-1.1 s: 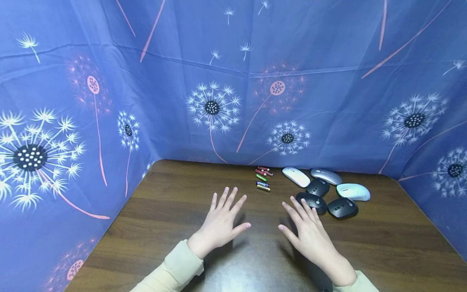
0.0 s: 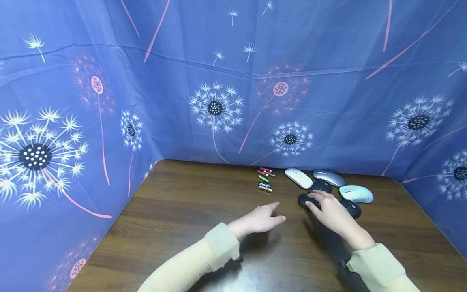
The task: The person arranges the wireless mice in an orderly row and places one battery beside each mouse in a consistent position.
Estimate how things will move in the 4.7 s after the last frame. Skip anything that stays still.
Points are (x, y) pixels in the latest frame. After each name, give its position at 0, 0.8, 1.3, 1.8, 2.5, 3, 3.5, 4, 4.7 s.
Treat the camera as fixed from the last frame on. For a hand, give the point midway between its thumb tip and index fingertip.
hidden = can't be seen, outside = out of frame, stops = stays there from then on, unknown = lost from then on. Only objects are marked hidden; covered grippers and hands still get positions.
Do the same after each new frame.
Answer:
black wireless mouse with logo: (309, 202) (309, 201) (309, 201) (308, 202) (309, 204) (305, 194) (296, 188) (283, 190) (264, 196)
left hand: (288, 211) (316, 210) (318, 210) (318, 210) (313, 210) (304, 199) (294, 191) (280, 192) (260, 196)
right hand: (313, 200) (321, 196) (320, 196) (320, 198) (323, 196) (318, 189) (311, 185) (299, 187) (278, 195)

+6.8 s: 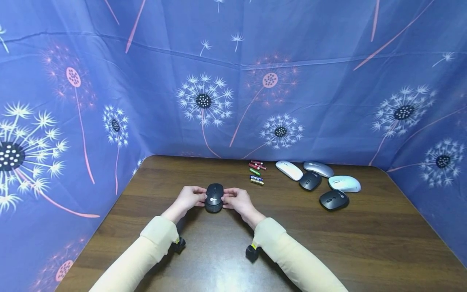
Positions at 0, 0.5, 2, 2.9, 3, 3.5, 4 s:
left hand: (210, 196) (208, 198) (212, 198) (228, 186) (232, 186) (257, 189) (277, 192)
right hand: (226, 197) (224, 198) (228, 198) (248, 197) (254, 194) (286, 181) (317, 177)

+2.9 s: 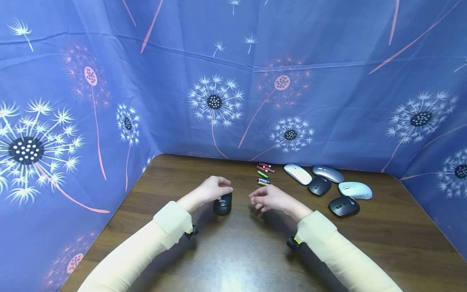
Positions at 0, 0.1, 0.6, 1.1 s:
left hand: (236, 188) (241, 188) (265, 192) (286, 195)
right hand: (256, 199) (262, 197) (296, 185) (328, 182)

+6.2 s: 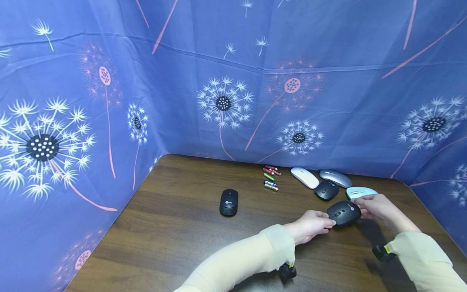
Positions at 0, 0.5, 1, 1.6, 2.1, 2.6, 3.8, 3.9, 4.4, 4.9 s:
black wireless mouse with logo: (344, 213) (342, 207) (335, 203) (323, 193) (311, 191) (302, 193) (287, 195) (286, 196) (278, 202) (275, 207)
left hand: (340, 222) (337, 217) (327, 210) (314, 195) (303, 188) (294, 185) (283, 191) (281, 192) (274, 198) (272, 203)
right hand: (362, 205) (360, 199) (351, 196) (346, 193) (334, 190) (321, 194) (300, 199) (298, 200) (291, 207) (289, 210)

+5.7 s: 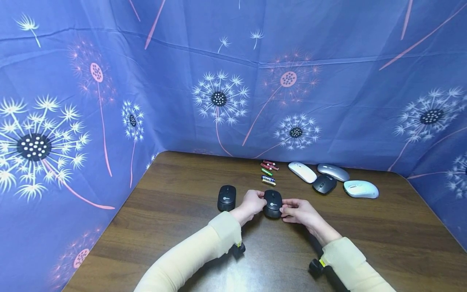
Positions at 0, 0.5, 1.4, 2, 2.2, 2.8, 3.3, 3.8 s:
left hand: (270, 200) (270, 200) (270, 200) (271, 198) (271, 199) (282, 192) (299, 184) (307, 177)
right hand: (286, 207) (286, 207) (287, 206) (292, 208) (296, 206) (315, 198) (322, 185) (320, 171)

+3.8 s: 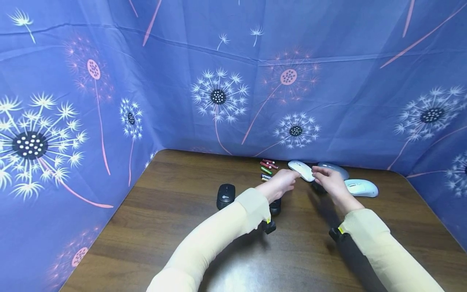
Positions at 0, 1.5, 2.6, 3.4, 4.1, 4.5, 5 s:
left hand: (307, 176) (302, 165) (303, 169) stops
right hand: (319, 170) (312, 161) (311, 162) (311, 165) (313, 162) (315, 160) (319, 161)

